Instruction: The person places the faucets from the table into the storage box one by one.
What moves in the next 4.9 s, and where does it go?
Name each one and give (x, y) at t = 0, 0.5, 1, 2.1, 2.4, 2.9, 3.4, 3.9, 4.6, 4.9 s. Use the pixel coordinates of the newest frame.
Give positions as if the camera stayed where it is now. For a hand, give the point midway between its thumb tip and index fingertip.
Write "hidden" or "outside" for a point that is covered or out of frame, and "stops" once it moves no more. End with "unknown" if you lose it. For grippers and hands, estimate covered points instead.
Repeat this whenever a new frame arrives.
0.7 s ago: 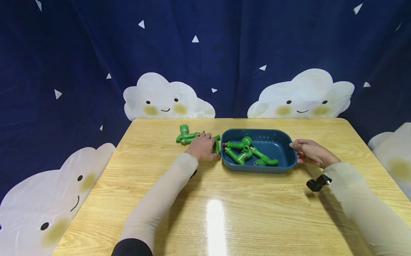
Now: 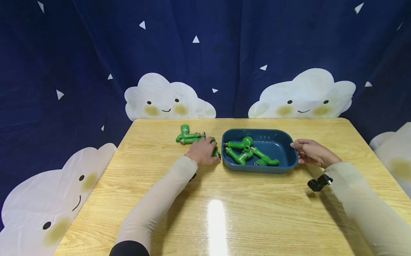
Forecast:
left hand: (220, 151) (216, 151) (212, 152) (208, 156) (210, 157) stops

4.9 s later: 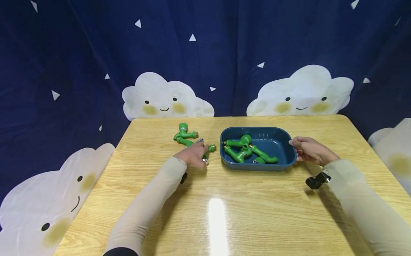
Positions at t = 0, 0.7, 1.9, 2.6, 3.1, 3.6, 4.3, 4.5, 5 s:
green faucet with brass tip and blue knob: (207, 151) (206, 150) (202, 140) (202, 137) (206, 132) (206, 131) (215, 130) (221, 133) (233, 137)
left hand: (210, 153) (210, 152) (207, 142) (208, 138) (213, 133) (214, 133) (221, 132) (226, 133) (237, 138)

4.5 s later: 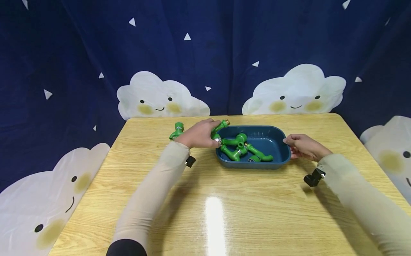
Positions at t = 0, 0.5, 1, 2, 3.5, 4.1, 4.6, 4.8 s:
green faucet with brass tip and blue knob: (216, 132) (228, 136) (232, 138) (240, 136) (257, 139) stops
left hand: (222, 132) (233, 137) (236, 139) (243, 138) (257, 142) (259, 143) stops

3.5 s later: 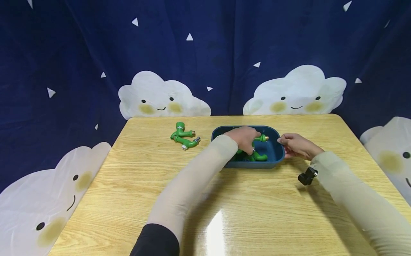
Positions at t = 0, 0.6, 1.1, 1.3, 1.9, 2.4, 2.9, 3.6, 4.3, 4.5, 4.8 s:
left hand: (258, 142) (260, 143) (260, 144) (260, 145) (261, 146) (262, 147) (258, 144) (262, 139) (261, 136) (257, 134) (243, 130)

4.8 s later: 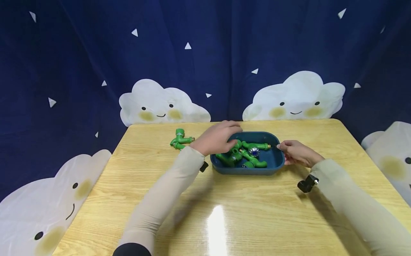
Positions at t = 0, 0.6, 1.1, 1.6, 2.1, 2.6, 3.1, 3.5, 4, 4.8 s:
green faucet with curved chrome-tipped spout: (180, 147) (180, 147) (180, 147) (180, 147) (180, 147) (187, 152) (187, 151) (188, 151) (188, 152) (189, 155)
left hand: (241, 136) (205, 133) (192, 135) (186, 141) (185, 146) (189, 149) (189, 150) (190, 150) (191, 154) (194, 153)

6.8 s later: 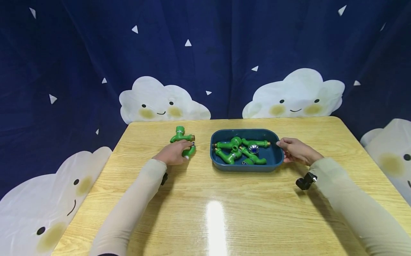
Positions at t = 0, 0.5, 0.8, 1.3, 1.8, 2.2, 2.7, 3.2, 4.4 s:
green faucet with curved chrome-tipped spout: (189, 152) (189, 149) (189, 147) (192, 145) (197, 141) (206, 140) (217, 138) (228, 141) (235, 152)
left hand: (193, 151) (195, 147) (195, 145) (198, 143) (203, 140) (212, 138) (223, 138) (233, 140) (237, 151)

